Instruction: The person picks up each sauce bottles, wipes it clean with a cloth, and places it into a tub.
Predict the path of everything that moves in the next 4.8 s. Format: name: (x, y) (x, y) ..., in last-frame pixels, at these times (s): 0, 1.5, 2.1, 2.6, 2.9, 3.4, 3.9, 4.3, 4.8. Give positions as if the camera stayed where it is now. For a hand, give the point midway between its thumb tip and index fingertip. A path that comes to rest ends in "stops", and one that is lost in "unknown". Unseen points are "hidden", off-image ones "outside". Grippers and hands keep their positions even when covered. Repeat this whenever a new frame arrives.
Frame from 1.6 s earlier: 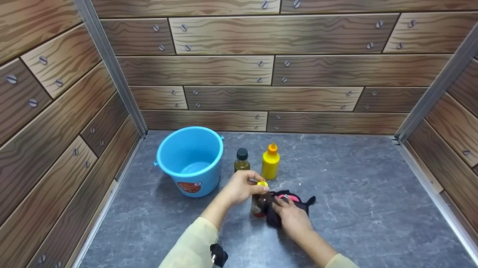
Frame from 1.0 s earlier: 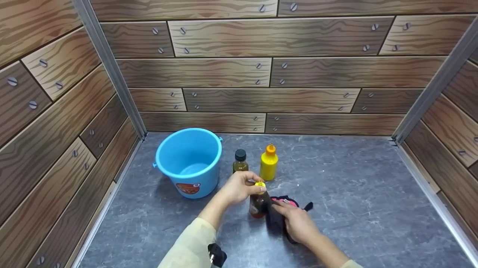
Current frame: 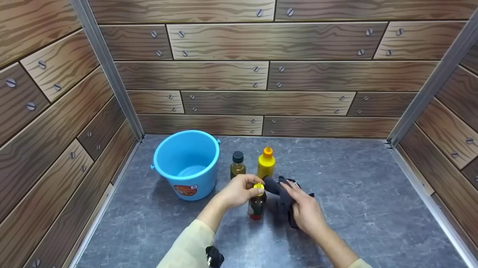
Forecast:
black and pink cloth: (286, 199) (281, 190) (276, 195) (274, 198) (275, 199) (274, 201) stops
right hand: (293, 192) (287, 183) (279, 189) (276, 190) (276, 193) stops

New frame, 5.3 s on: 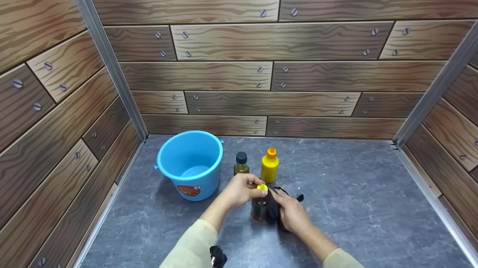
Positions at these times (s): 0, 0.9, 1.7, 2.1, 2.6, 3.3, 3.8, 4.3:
dark sauce bottle with yellow cap: (259, 205) (259, 205) (260, 205) (260, 205) (261, 205) (261, 206) (262, 205) (253, 194)
black and pink cloth: (279, 206) (283, 208) (287, 208) (288, 208) (289, 209) (300, 211) (303, 212) (303, 213)
left hand: (272, 192) (272, 192) (272, 192) (272, 191) (272, 192) (274, 194) (271, 189) (260, 180)
right hand: (280, 198) (279, 204) (280, 209) (280, 211) (283, 218) (298, 215) (300, 216) (296, 219)

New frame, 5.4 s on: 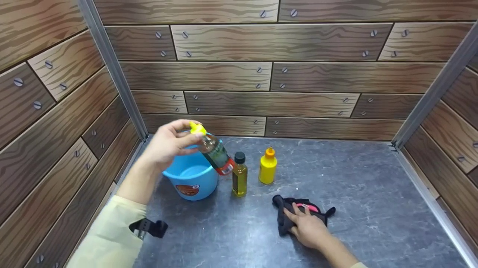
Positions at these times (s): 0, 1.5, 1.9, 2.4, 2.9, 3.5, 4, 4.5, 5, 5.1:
dark sauce bottle with yellow cap: (214, 150) (195, 147) (193, 151) (190, 156) (189, 159) stops
left hand: (211, 135) (196, 137) (197, 141) (197, 146) (198, 148) (196, 141) (195, 125) (223, 128) (245, 142) (247, 145)

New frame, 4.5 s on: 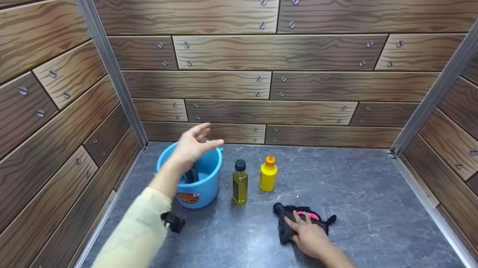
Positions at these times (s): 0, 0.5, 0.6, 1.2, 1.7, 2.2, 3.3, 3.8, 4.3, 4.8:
olive oil bottle with black cap: (240, 183) (240, 183) (240, 183) (240, 183) (240, 184) (240, 185) (248, 193) (250, 196) (254, 200) (254, 200)
black and pink cloth: (302, 222) (302, 222) (302, 222) (302, 222) (302, 222) (302, 222) (300, 220) (300, 221) (292, 209) (281, 202)
left hand: (224, 136) (246, 150) (247, 152) unknown
right hand: (294, 228) (294, 228) (294, 228) (294, 228) (294, 228) (294, 228) (297, 225) (301, 213) (299, 201) (287, 196)

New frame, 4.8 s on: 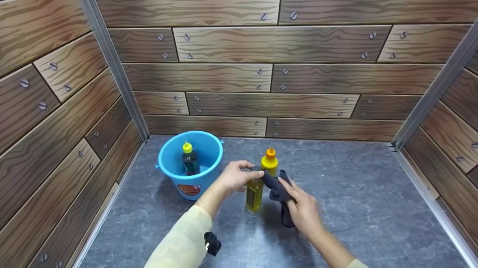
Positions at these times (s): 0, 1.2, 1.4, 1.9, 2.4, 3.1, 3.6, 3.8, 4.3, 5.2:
black and pink cloth: (282, 194) (264, 194) (263, 194) (265, 193) (268, 194) (268, 199) (269, 201) (269, 202) (270, 205) (276, 209)
right hand: (287, 188) (270, 190) (269, 191) (270, 193) (269, 198) (267, 205) (267, 207) (267, 208) (266, 211) (268, 217)

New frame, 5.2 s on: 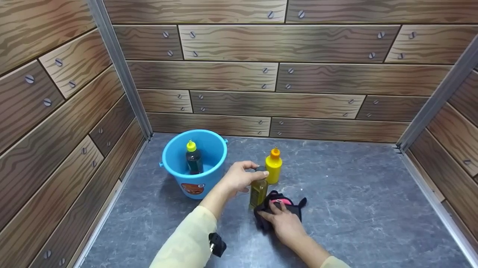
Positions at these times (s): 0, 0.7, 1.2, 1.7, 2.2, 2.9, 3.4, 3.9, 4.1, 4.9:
black and pink cloth: (280, 210) (287, 209) (293, 209) (297, 210) (292, 198) (279, 194) (273, 194) (269, 193) (268, 193) (271, 199)
right hand: (271, 218) (279, 216) (290, 213) (302, 203) (300, 192) (281, 194) (272, 196) (267, 197) (267, 198) (267, 204)

